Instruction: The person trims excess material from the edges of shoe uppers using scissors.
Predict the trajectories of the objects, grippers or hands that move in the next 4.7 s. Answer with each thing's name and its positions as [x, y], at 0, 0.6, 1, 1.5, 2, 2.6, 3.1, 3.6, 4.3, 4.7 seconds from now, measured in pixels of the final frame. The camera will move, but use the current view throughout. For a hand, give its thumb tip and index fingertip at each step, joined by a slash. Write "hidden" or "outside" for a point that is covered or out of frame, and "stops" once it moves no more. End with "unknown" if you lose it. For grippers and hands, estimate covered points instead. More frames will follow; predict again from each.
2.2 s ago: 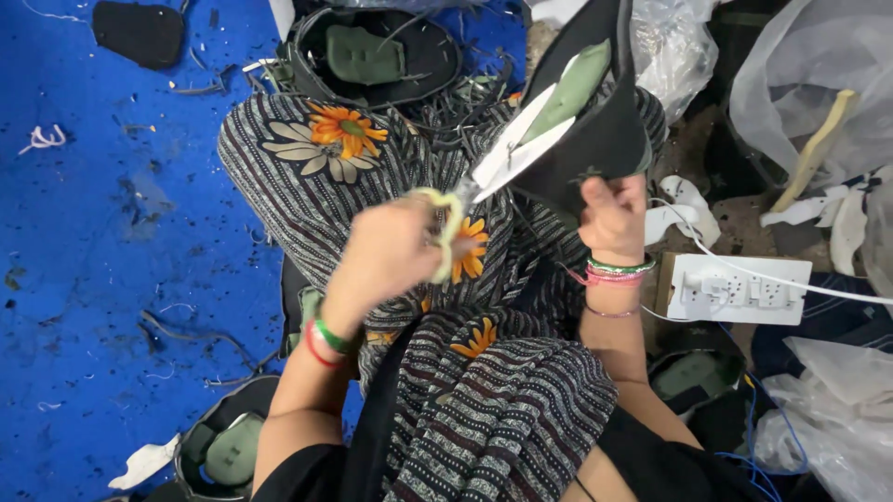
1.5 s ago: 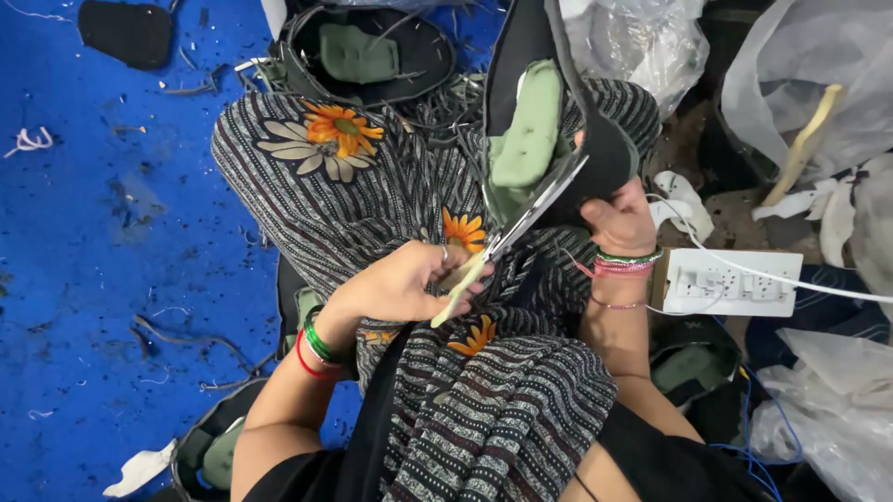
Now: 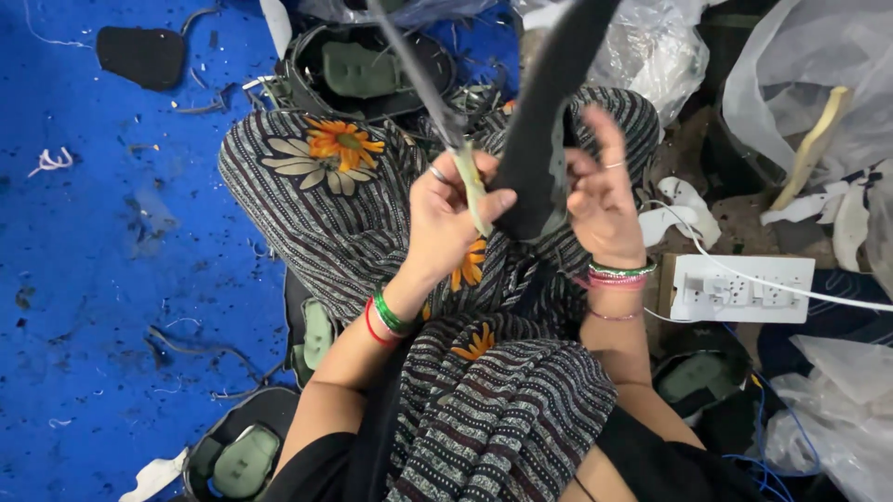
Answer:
scissors with pale yellow handles: [453, 139] [497, 232] [503, 229] [497, 222] [499, 220] [491, 218] [490, 212] [469, 199] [497, 226] [499, 220]
black shoe upper with green tongue: [544, 132] [577, 118] [569, 123] [558, 122] [556, 125] [563, 124] [549, 134] [537, 133] [569, 108] [604, 106]
left hand: [505, 195]/[487, 163] [482, 308]/[506, 276] [497, 297]/[511, 274] [496, 288]/[508, 266] [495, 289]/[515, 257] [486, 289]/[505, 257] [485, 281]/[504, 253] [460, 267]/[483, 243] [479, 298]/[497, 280] [490, 296]/[513, 256]
right hand: [565, 203]/[560, 126] [563, 151]/[592, 106] [548, 161]/[593, 105] [529, 173]/[570, 119] [525, 178]/[564, 122] [542, 169]/[582, 116] [534, 186]/[567, 126] [526, 184]/[550, 124] [581, 107]/[591, 64] [585, 121]/[638, 68]

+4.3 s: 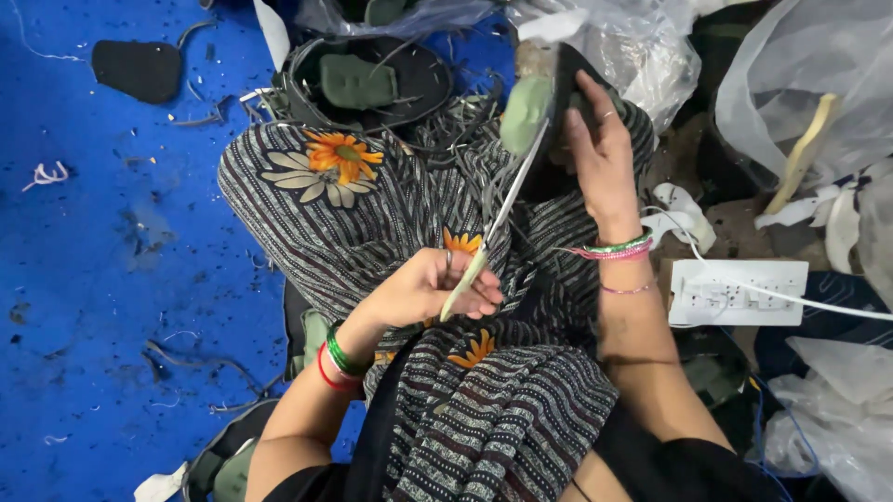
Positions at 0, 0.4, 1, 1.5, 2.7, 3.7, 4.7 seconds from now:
scissors with pale yellow handles: [491, 234] [493, 228] [496, 247] [493, 242] [487, 246] [489, 252] [498, 258]
black shoe upper with green tongue: [558, 119] [593, 114] [606, 107] [604, 115] [589, 141] [567, 144] [563, 146]
left hand: [476, 306]/[493, 287] [486, 303]/[507, 263] [482, 324]/[510, 292] [473, 320]/[503, 293] [452, 299]/[465, 285] [451, 301]/[459, 274] [455, 306]/[468, 275]
right hand: [569, 117]/[577, 75] [573, 130]/[621, 78] [563, 153]/[619, 88] [549, 189]/[596, 112] [594, 163]/[602, 121] [618, 150]/[592, 132] [620, 167]/[603, 148]

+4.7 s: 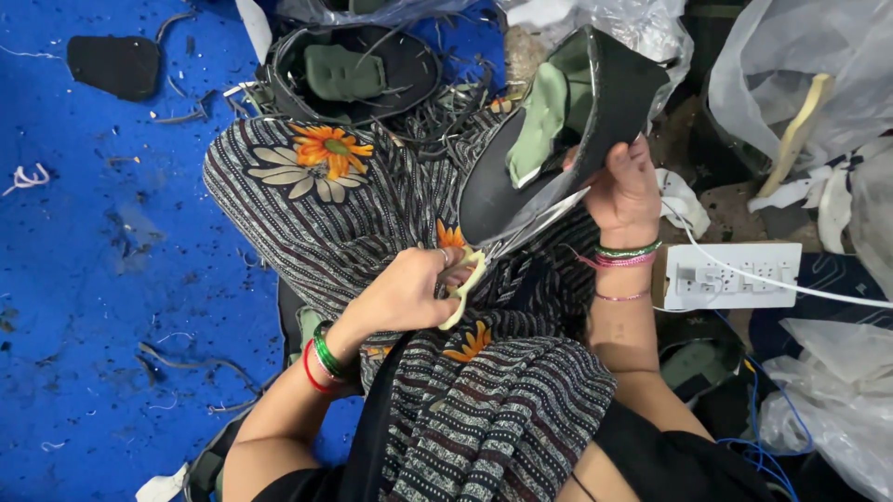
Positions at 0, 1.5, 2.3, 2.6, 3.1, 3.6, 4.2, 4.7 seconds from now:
scissors with pale yellow handles: [495, 248] [387, 121] [297, 86] [306, 78] [291, 81] [277, 85] [323, 77] [340, 58]
black shoe upper with green tongue: [561, 132] [505, 107] outside stops
black shoe upper with green tongue: [353, 72] [353, 72] [353, 72] [339, 21] [337, 29] [303, 17] [525, 7] [468, 64]
left hand: [453, 298]/[466, 266] [454, 173]/[433, 166] [364, 110]/[336, 90] [370, 111]/[337, 85] [354, 111]/[335, 90] [340, 106]/[326, 94] [370, 103]/[376, 84] [419, 136]/[416, 82]
right hand: [620, 152]/[602, 132] [619, 109]/[572, 78] outside [402, 88]/[384, 62] [355, 94]/[342, 62] [345, 41]/[341, 24] [605, 27]/[585, 9] [595, 74]/[619, 45]

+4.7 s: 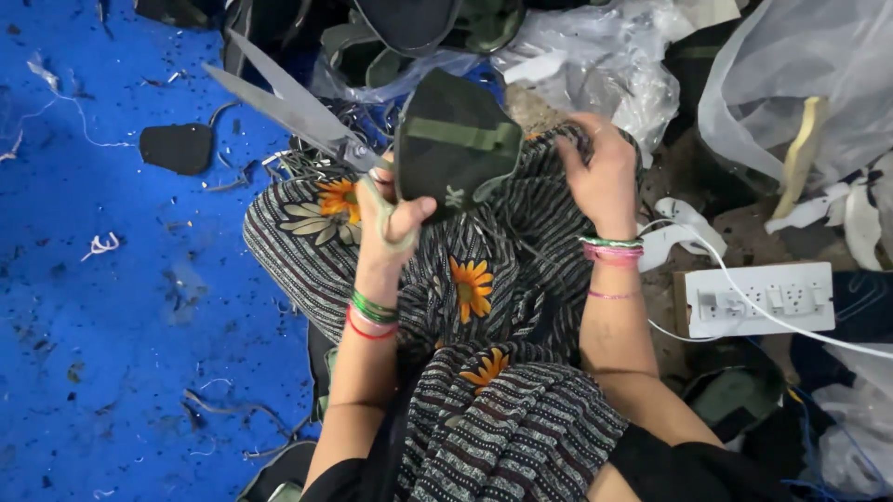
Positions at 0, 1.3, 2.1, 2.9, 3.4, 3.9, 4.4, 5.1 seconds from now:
scissors with pale yellow handles: [356, 153] [355, 89] [341, 117] [370, 250] [418, 261] [463, 275] [475, 275] [485, 284]
black shoe upper with green tongue: [453, 146] [381, 125] [386, 106] [541, 124] [530, 137] [498, 175] [502, 181] [486, 186]
left hand: [422, 205]/[417, 164] [387, 131]/[374, 128] [390, 148]/[375, 143] [450, 270]/[436, 251] [416, 278]/[407, 261] [446, 306]/[442, 275] [460, 305]/[452, 284] [471, 316]/[461, 300]
right hand: [569, 140]/[584, 116] [664, 353]/[658, 392] [589, 217]/[566, 222] [658, 130]/[625, 102] [648, 123]/[609, 94] [610, 138]/[575, 125] [603, 145]/[570, 131] [583, 173]/[560, 151]

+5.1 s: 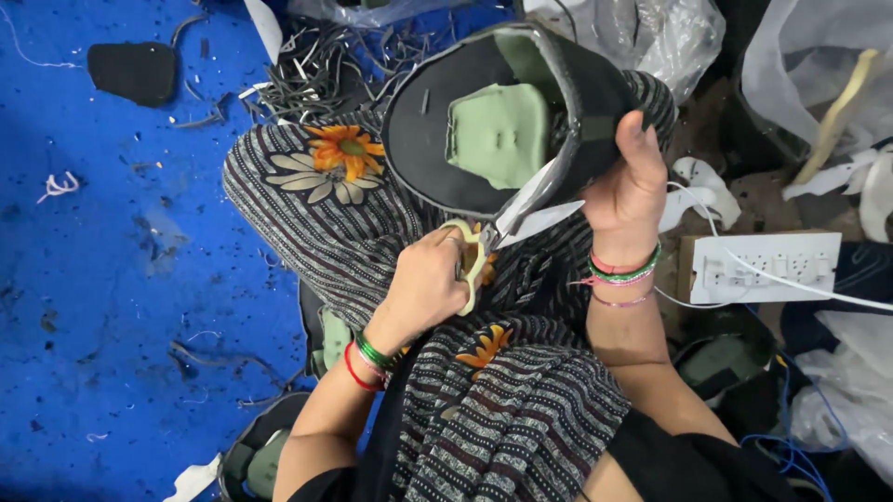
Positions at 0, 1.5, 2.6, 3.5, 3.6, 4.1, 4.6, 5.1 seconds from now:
scissors with pale yellow handles: [493, 236] [497, 219] [478, 226] [478, 242] [478, 243] [481, 233] [486, 224] [481, 220]
black shoe upper with green tongue: [509, 123] [513, 103] [579, 66] [585, 91] [572, 89] [571, 89] [557, 95] [560, 90]
left hand: [474, 270]/[464, 251] [483, 270]/[469, 246] [484, 280]/[483, 271] [475, 288]/[459, 276] [475, 296]/[456, 277] [462, 280]/[460, 271] [472, 273]/[461, 260] [468, 268]/[456, 248]
right hand: [632, 118]/[605, 84] [620, 136]/[606, 81] [687, 145]/[671, 67] [635, 167]/[614, 110] [626, 172]/[610, 131] [586, 190]/[582, 128] [565, 198]/[566, 143] [586, 178]/[584, 130]

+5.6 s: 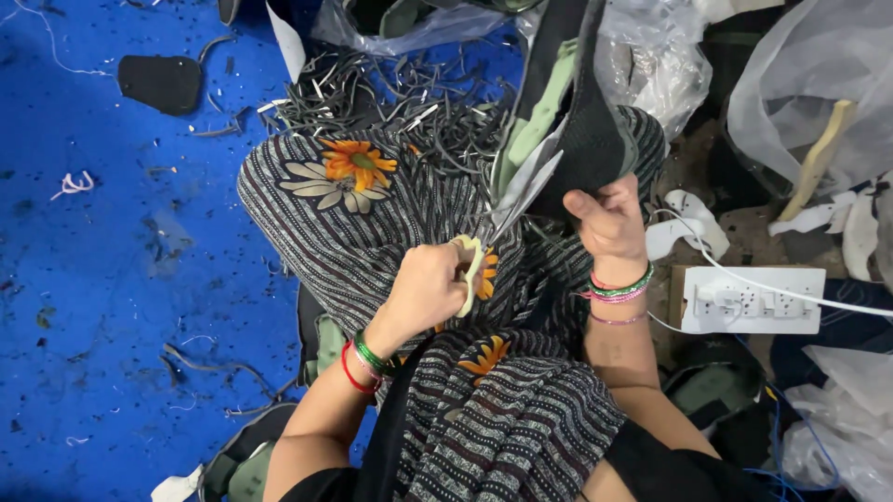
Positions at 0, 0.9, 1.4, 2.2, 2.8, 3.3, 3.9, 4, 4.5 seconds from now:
scissors with pale yellow handles: [493, 233] [484, 219] [490, 219] [499, 265] [501, 252] [505, 242] [499, 236] [492, 238] [377, 161]
black shoe upper with green tongue: [569, 119] [574, 103] [605, 99] [564, 127] [574, 118] [592, 114] [618, 109] [600, 105] [526, 198]
left hand: [476, 276]/[477, 265] [483, 264]/[472, 228] [482, 261]/[483, 261] [477, 322]/[484, 284] [469, 306]/[480, 257] [477, 301]/[480, 259] [479, 285]/[486, 271] [484, 288]/[488, 269] [466, 216]/[438, 196]
right hand: [565, 202]/[581, 199] [552, 202]/[558, 183] [554, 186]/[562, 156] [584, 231]/[587, 161] [578, 220]/[585, 158] [572, 210]/[589, 157] [560, 188]/[573, 152] [595, 191]/[604, 162] [638, 260]/[559, 243]

